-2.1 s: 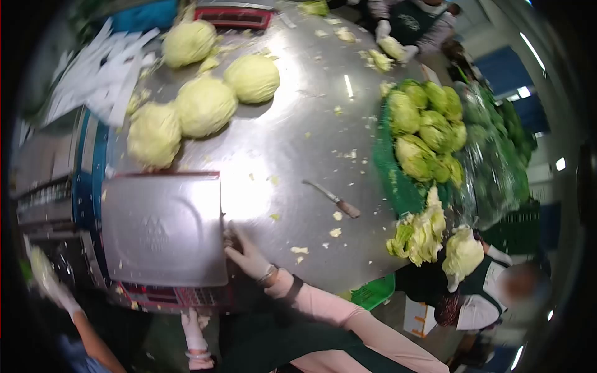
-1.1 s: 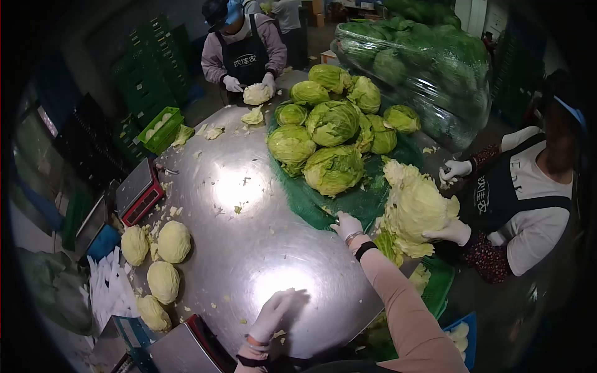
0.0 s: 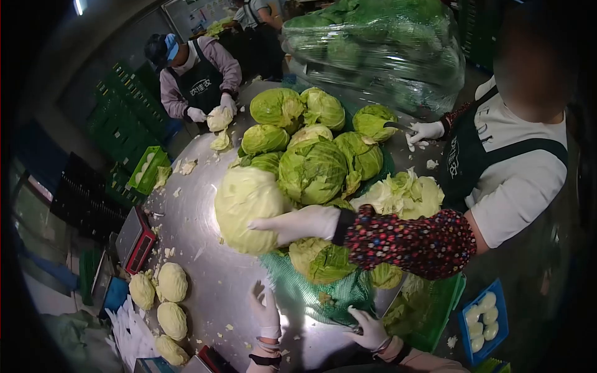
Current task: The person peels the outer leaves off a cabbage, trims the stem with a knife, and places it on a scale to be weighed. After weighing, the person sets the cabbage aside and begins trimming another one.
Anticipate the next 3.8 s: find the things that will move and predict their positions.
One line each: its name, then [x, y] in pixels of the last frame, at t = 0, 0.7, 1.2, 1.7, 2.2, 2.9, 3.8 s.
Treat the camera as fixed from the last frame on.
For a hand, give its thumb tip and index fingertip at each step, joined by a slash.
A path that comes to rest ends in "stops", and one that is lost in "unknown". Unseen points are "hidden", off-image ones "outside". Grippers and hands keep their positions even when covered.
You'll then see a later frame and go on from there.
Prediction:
small knife: [351, 329] [351, 281] [349, 245] [332, 289] [356, 333] [335, 347] [345, 336]
leafy cabbage with browned base: [322, 258] [332, 268] [338, 254] [316, 294] [308, 336] [309, 342] [315, 333]
pale peeled cabbage: [250, 210] [250, 210] [250, 210] [250, 210] [250, 210] [270, 258] [222, 292]
left hand: [274, 293]/[267, 283] [323, 252]/[311, 230] [318, 266]/[298, 242] [320, 304]/[302, 284] [295, 352]/[269, 325] [252, 266]/[239, 267] [212, 303]/[219, 300]
right hand: [344, 333]/[350, 311] [380, 315]/[387, 301] [343, 266]/[367, 238] [329, 310]/[346, 279] [339, 352]/[349, 325] [334, 363]/[338, 336] [344, 353]/[345, 324]

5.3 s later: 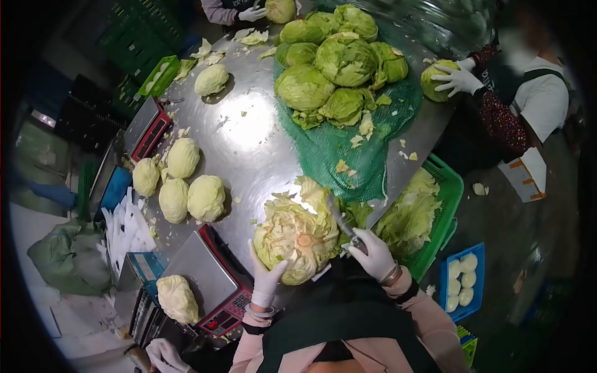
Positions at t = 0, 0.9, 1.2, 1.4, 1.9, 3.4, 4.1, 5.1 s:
small knife: [341, 224] [317, 288] [319, 292] [323, 297] hidden hidden hidden [383, 85]
leafy cabbage with browned base: [297, 240] [292, 245] [297, 245] [299, 245] [320, 239] [440, 223] hidden hidden
large green leafy cabbage: [346, 60] [346, 60] [346, 60] [346, 60] [346, 60] [346, 60] [345, 61] [348, 78]
left hand: [286, 262]/[252, 240] [279, 262]/[255, 243] [283, 259]/[261, 240] [287, 258]/[266, 240] [272, 243]/[272, 232] [396, 211]/[398, 199] [275, 102]/[282, 100] [309, 86]/[330, 90]
right hand: [351, 250]/[353, 231] [336, 291]/[326, 292] [340, 297]/[329, 295] [342, 300]/[332, 294] [337, 255]/[348, 228] [448, 246]/[439, 248] [362, 54]/[373, 48] [370, 95]/[381, 68]

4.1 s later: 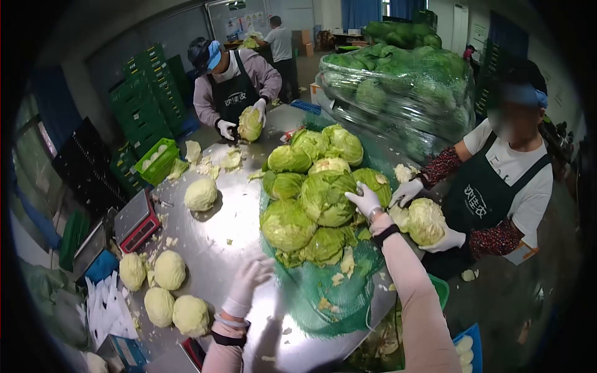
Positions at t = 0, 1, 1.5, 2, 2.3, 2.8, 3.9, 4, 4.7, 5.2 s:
small knife: hidden [363, 236] [352, 296] [338, 349] outside outside hidden hidden hidden hidden
large green leafy cabbage: [329, 198] [330, 220] [320, 285] [291, 350] [288, 360] [289, 365] [285, 346] [278, 341] [279, 339] [269, 331]
left hand: [257, 263]/[264, 256] [292, 234]/[313, 231] [298, 277]/[311, 267] [255, 343]/[269, 335] outside/[255, 351] outside/[259, 361] [273, 344]/[248, 317] [262, 329]/[252, 312] [279, 332]/[251, 309] [260, 320]/[249, 297]
right hand: [345, 194]/[357, 183] [350, 246]/[362, 219] [338, 319]/[364, 287] outside/[322, 355] outside/[327, 369] outside [315, 356]/[316, 349] [309, 348]/[311, 340] [309, 344]/[310, 338] [303, 332]/[304, 321]

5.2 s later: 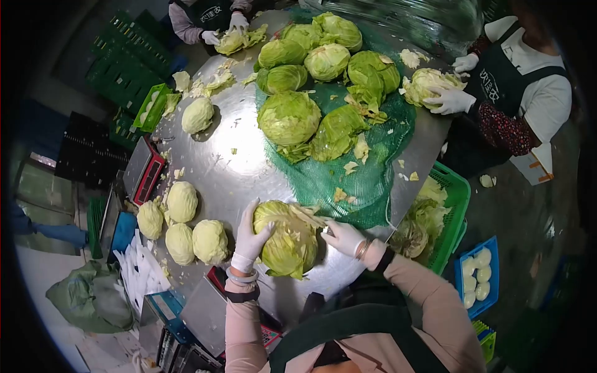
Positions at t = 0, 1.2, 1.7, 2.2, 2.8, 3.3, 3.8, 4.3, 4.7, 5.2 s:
large green leafy cabbage: [286, 238] [321, 273] [315, 279] [319, 278] [323, 275] [321, 276] [322, 279] [329, 282] [316, 282] [317, 279]
left hand: [271, 225]/[257, 202] [312, 281]/[286, 263] [296, 291]/[268, 275] [308, 276]/[282, 256] [310, 279]/[284, 263] [311, 283]/[283, 269] [300, 277]/[273, 258] [325, 280]/[307, 252] [313, 284]/[281, 268] [313, 282]/[280, 262]
right hand: [322, 234]/[321, 220] [338, 253]/[335, 232] [350, 269]/[348, 263] [356, 291]/[360, 289] [360, 267]/[366, 265] [334, 266]/[341, 241] [357, 255]/[366, 239] [366, 238]/[372, 226] [348, 300]/[346, 296] [355, 277]/[363, 265]

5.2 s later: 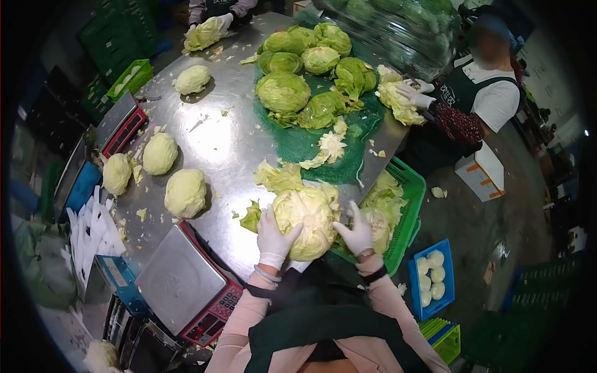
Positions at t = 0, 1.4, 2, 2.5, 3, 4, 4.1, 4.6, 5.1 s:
small knife: hidden [317, 216] [305, 200] [303, 199] hidden hidden hidden hidden [334, 222]
left hand: [300, 227]/[268, 205] [295, 225]/[260, 208] [287, 216]/[259, 207] [287, 215]/[260, 207] [285, 209]/[270, 206] [301, 227]/[265, 212] [294, 225]/[259, 218] [281, 206]/[261, 195] [303, 217]/[279, 203]
right hand: [343, 216]/[349, 207] [330, 218]/[341, 217] [318, 200]/[325, 193] [316, 195]/[324, 191] [308, 182]/[313, 176] [295, 162]/[292, 148] [312, 156]/[309, 142] [335, 208]/[334, 189] [342, 233]/[338, 242]

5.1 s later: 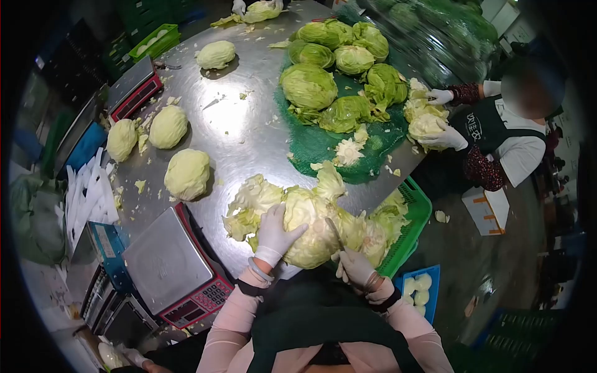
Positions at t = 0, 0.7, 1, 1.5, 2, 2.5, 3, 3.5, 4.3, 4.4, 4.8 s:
small knife: [335, 238] [340, 235] [341, 233] [344, 232] [347, 221] [350, 209] hidden hidden [343, 225] stops
large green leafy cabbage: [311, 228] [312, 229] [304, 232] [307, 230] [332, 202] [338, 202] [338, 205] [334, 210] stops
left hand: [305, 227]/[282, 206] [300, 227]/[279, 209] [280, 230]/[269, 215] [277, 224]/[269, 214] [297, 210]/[283, 198] [336, 211]/[303, 182] [328, 211]/[298, 185] [327, 220]/[296, 199] stops
right hand: [341, 251]/[334, 259] [344, 227]/[356, 214] [343, 202]/[350, 197] [331, 253]/[334, 240] [373, 196]/[366, 193] [358, 225]/[355, 235] [377, 199]/[373, 208] [367, 238]/[354, 247] [347, 243]/[348, 244] [342, 242]/[340, 245] [342, 242]/[345, 247]

